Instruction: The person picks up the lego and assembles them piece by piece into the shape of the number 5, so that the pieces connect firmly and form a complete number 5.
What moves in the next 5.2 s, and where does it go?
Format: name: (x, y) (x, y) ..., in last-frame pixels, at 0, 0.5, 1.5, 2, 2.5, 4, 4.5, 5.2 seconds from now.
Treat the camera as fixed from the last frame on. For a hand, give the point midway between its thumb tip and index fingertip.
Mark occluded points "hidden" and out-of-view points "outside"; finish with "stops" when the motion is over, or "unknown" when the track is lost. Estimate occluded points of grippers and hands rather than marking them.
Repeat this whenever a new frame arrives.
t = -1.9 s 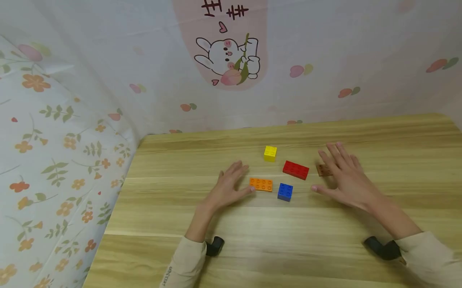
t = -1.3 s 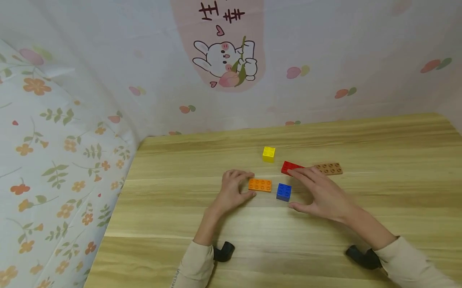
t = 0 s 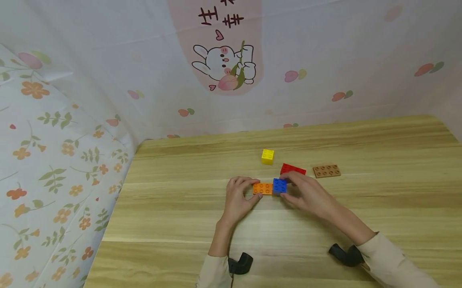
blue square lego brick: (279, 186) (272, 184) stops
right hand: (283, 189) (276, 186) (273, 187) (273, 187) (273, 187) (274, 188) (288, 180) (296, 174)

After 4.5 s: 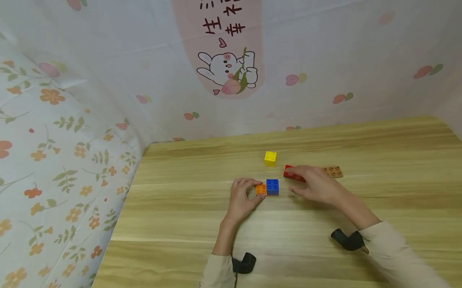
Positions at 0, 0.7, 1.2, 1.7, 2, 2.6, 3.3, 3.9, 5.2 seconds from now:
red long lego brick: (293, 173) (295, 173) (296, 173) (296, 173) (296, 173) (292, 170) (286, 169) (277, 173) (269, 181)
right hand: (290, 181) (298, 175) (301, 175) (304, 174) (304, 175) (301, 172) (295, 171) (285, 176) (281, 181)

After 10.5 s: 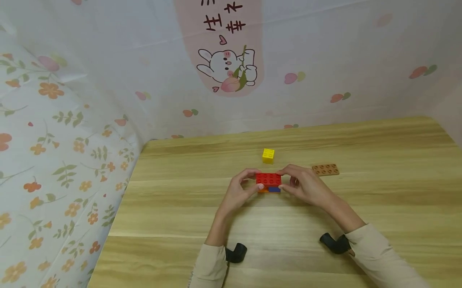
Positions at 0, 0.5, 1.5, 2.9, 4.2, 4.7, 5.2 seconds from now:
yellow square lego brick: (269, 156) (269, 156) (269, 156) (267, 156) (270, 159) (266, 164) (262, 170)
left hand: (265, 180) (265, 178) (261, 177) (258, 172) stops
right hand: (281, 182) (282, 182) (284, 160) (274, 156) (277, 159) (272, 166) (269, 171)

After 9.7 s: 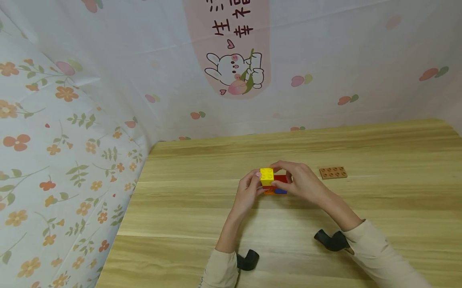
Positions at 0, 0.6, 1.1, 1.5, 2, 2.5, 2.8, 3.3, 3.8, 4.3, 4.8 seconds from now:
brown flat lego plate: (333, 173) (333, 173) (333, 173) (333, 173) (333, 173) (333, 173) (334, 172) (327, 168) (307, 162) (288, 163) (278, 166)
left hand: (267, 172) (267, 173) (268, 173) (267, 173) (268, 168) (269, 169) (269, 170) (268, 169) (262, 166) (264, 164) (264, 162)
right hand: (273, 178) (274, 178) (275, 179) (274, 179) (291, 170) (334, 169) (338, 172) (331, 169) (312, 164) (293, 166) (284, 169)

